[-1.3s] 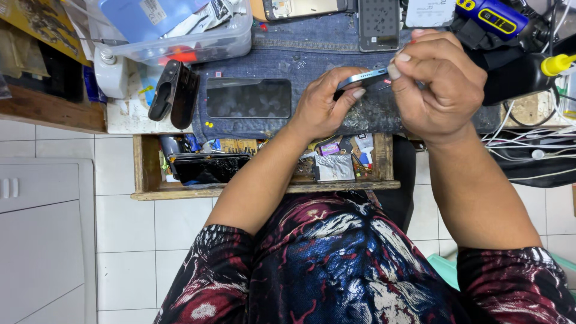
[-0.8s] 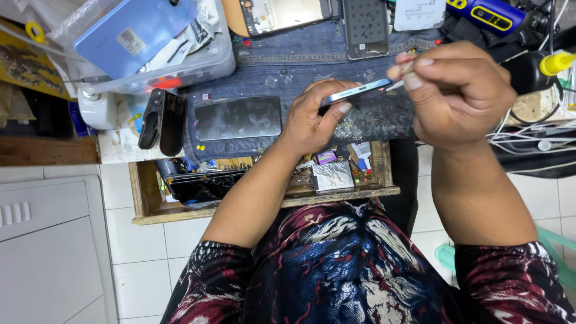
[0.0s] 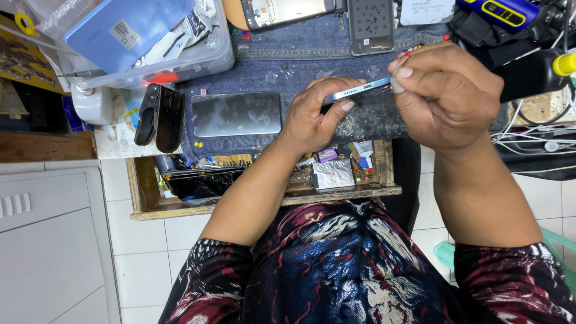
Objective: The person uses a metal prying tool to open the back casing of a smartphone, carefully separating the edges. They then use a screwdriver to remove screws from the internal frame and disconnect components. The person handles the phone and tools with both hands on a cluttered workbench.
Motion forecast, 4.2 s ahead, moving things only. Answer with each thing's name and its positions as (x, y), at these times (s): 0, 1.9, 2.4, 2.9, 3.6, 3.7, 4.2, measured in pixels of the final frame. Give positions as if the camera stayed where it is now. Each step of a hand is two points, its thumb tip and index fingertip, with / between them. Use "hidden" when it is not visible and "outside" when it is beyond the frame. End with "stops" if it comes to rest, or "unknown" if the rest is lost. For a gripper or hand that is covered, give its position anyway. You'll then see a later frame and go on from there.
smartphone: (357, 92) (328, 92) (368, 87) (390, 84) (406, 85) (408, 76) (377, 43)
small SIM card tray: hidden hidden (329, 68) (345, 29) outside hidden hidden
left hand: (353, 104)/(350, 90) (327, 57)/(320, 41) (330, 68)/(338, 60) (345, 27)/(349, 20) outside outside (382, 48)/outside

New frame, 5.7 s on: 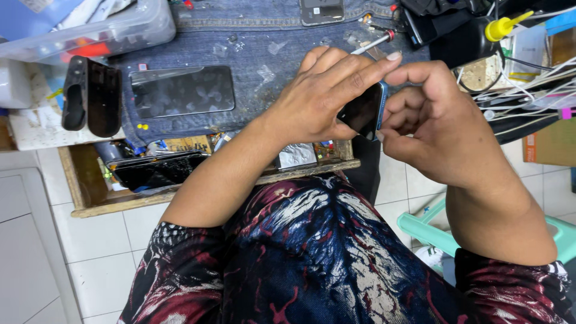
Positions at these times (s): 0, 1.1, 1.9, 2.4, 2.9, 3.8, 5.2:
smartphone: (362, 108) (365, 102) (337, 88) (318, 81) (319, 80) (302, 40) (331, 49)
left hand: (358, 133)/(389, 59) (352, 130)/(392, 64) (354, 107)/(379, 89) (321, 109)/(318, 56) (316, 114)/(318, 69) (310, 52)/outside (346, 86)/outside
right hand: (381, 137)/(392, 82) (387, 112)/(398, 82) (383, 112)/(390, 109) (350, 113)/(355, 111) (349, 113)/(356, 105) (334, 50)/(346, 47) (350, 14)/(359, 3)

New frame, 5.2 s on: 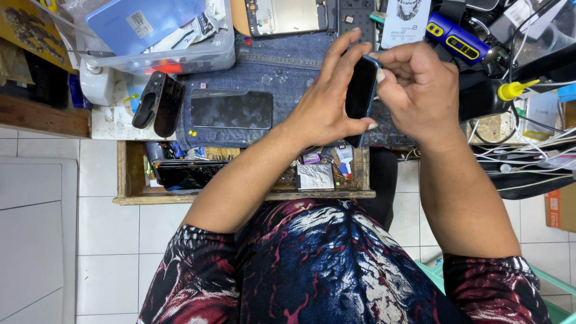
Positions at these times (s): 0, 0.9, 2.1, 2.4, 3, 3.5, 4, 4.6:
smartphone: (362, 95) (369, 95) (384, 113) (330, 81) (348, 112) (344, 108) (332, 92) (340, 77)
left hand: (371, 125)/(366, 43) (385, 137)/(363, 46) (388, 143)/(393, 76) (363, 127)/(397, 91) (356, 143)/(358, 96) (352, 146)/(369, 72) (354, 116)/(309, 41) (356, 101)/(321, 23)
right hand: (381, 71)/(389, 63) (390, 94)/(394, 85) (404, 92)/(412, 86) (394, 115)/(404, 114) (376, 138)/(384, 137) (366, 121)/(371, 110) (348, 88)/(350, 76) (356, 83)/(368, 79)

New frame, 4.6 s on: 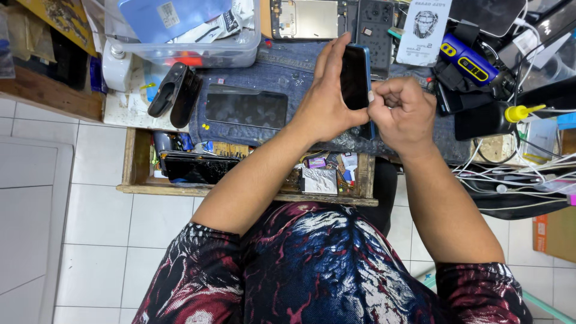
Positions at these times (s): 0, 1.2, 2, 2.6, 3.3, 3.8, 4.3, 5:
smartphone: (356, 86) (376, 87) (388, 106) (396, 119) (383, 113) (332, 105) (325, 110) (318, 97)
silver screwdriver with red cap: (414, 103) (414, 103) (414, 103) (414, 103) (414, 103) (414, 103) (414, 103) (395, 110)
left hand: (370, 111)/(344, 31) (380, 121)/(369, 38) (384, 141)/(392, 65) (387, 148)/(401, 80) (376, 147)/(388, 73) (308, 128)/(341, 58) (302, 129)/(336, 66) (300, 76)/(324, 52)
right hand: (371, 92)/(383, 89) (403, 100)/(412, 97) (412, 112)/(420, 101) (413, 102)/(416, 85) (407, 98)/(410, 82) (313, 145)/(352, 95) (313, 144)/(345, 97) (409, 119)/(409, 108)

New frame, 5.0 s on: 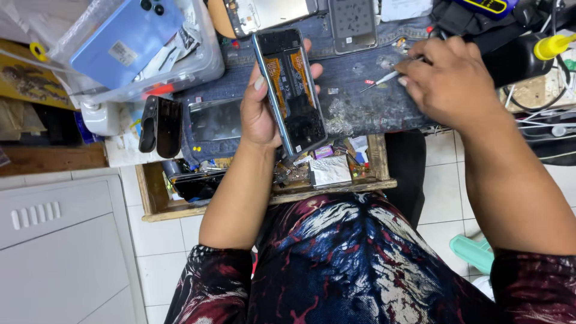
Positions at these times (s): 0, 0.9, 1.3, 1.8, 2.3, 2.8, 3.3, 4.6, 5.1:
smartphone: (291, 92) (311, 107) (312, 107) (312, 108) (315, 107) (314, 105) (312, 106) (310, 104) (319, 77)
silver screwdriver with red cap: (389, 77) (355, 81) (355, 82) (354, 82) (351, 82) (359, 74) (364, 71) (389, 66) hidden
left hand: (261, 78)/(287, 39) (285, 92)/(319, 68) (287, 93)/(320, 69) (288, 93)/(320, 69) (294, 97)/(321, 69) (292, 92)/(319, 67) (286, 88)/(318, 69) (284, 88)/(314, 63) (312, 54)/(315, 33)
right hand: (409, 82)/(406, 70) (358, 84)/(364, 74) (357, 84)/(364, 77) (356, 84)/(364, 76) (355, 90)/(362, 80) (357, 75)/(364, 55) (351, 70)/(359, 52) (386, 71)/(392, 61) (338, 95)/(343, 65)

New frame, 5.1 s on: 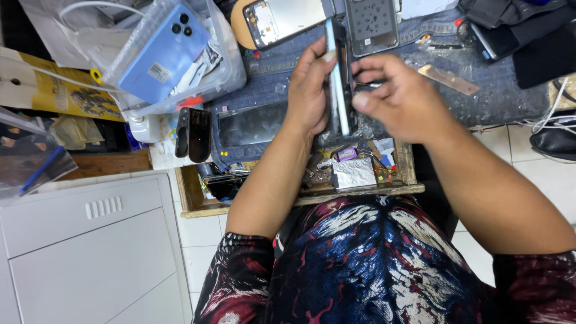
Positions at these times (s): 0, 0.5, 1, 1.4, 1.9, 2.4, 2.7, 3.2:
smartphone: (338, 79) (345, 56) (332, 50) (325, 54) (322, 60) (317, 62) (321, 67) (323, 73)
blue-edged phone frame: (335, 76) (357, 52) (374, 42) (381, 37) (385, 16) (378, 16) (381, 29) (384, 32)
silver screwdriver with red cap: hidden hidden hidden hidden (395, 88) (395, 88) (395, 88) (382, 87)
left hand: (330, 57)/(335, 35) (340, 31)/(332, 6) (326, 27)/(328, 7) (315, 30)/(318, 10) (308, 36)/(315, 17) (289, 39)/(321, 13) (284, 45)/(324, 18) (284, 57)/(328, 25)
right hand: (356, 98)/(362, 66) (350, 73)/(354, 42) (377, 41)/(365, 34) (412, 18)/(377, 30) outside/(391, 2) outside (399, 15)/outside (369, 109)/(375, 79)

